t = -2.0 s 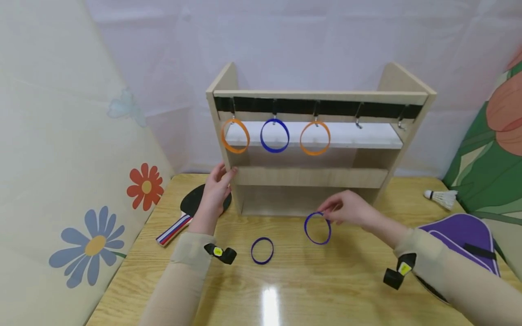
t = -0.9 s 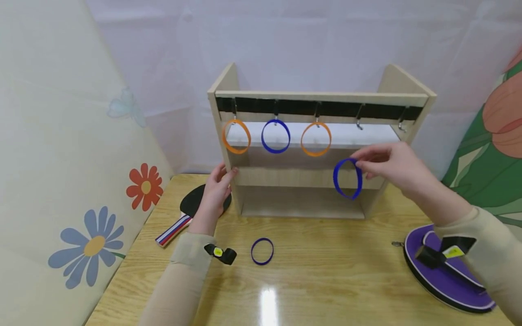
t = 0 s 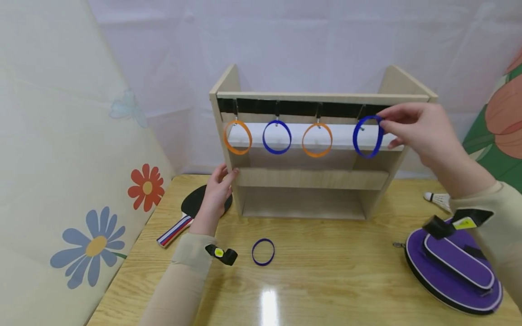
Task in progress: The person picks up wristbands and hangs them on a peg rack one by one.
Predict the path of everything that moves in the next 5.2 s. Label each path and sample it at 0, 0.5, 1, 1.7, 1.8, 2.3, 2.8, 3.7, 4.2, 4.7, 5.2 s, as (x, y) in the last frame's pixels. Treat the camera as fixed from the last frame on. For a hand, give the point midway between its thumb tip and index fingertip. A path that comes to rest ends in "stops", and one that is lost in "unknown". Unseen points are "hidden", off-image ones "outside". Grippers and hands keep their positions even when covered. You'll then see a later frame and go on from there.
blue wristband: (368, 137) (366, 139) (360, 141) (356, 140) stops
right hand: (358, 123) (359, 125) (354, 129) (358, 122) (356, 125) (331, 159) (306, 187) (278, 225) (270, 236) (262, 241) (258, 242)

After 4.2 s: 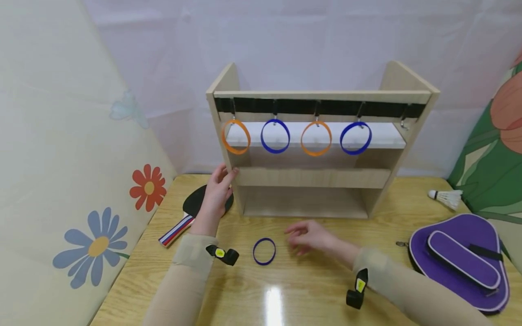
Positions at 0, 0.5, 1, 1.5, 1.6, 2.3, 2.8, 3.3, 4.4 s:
blue wristband: (264, 251) (264, 251) (264, 251) (264, 251) (264, 251) (264, 251) (270, 256) (287, 243) (324, 213)
right hand: (270, 236) (263, 241) (259, 241) (257, 243) (256, 243) (255, 245) (258, 244) (276, 233) (317, 205)

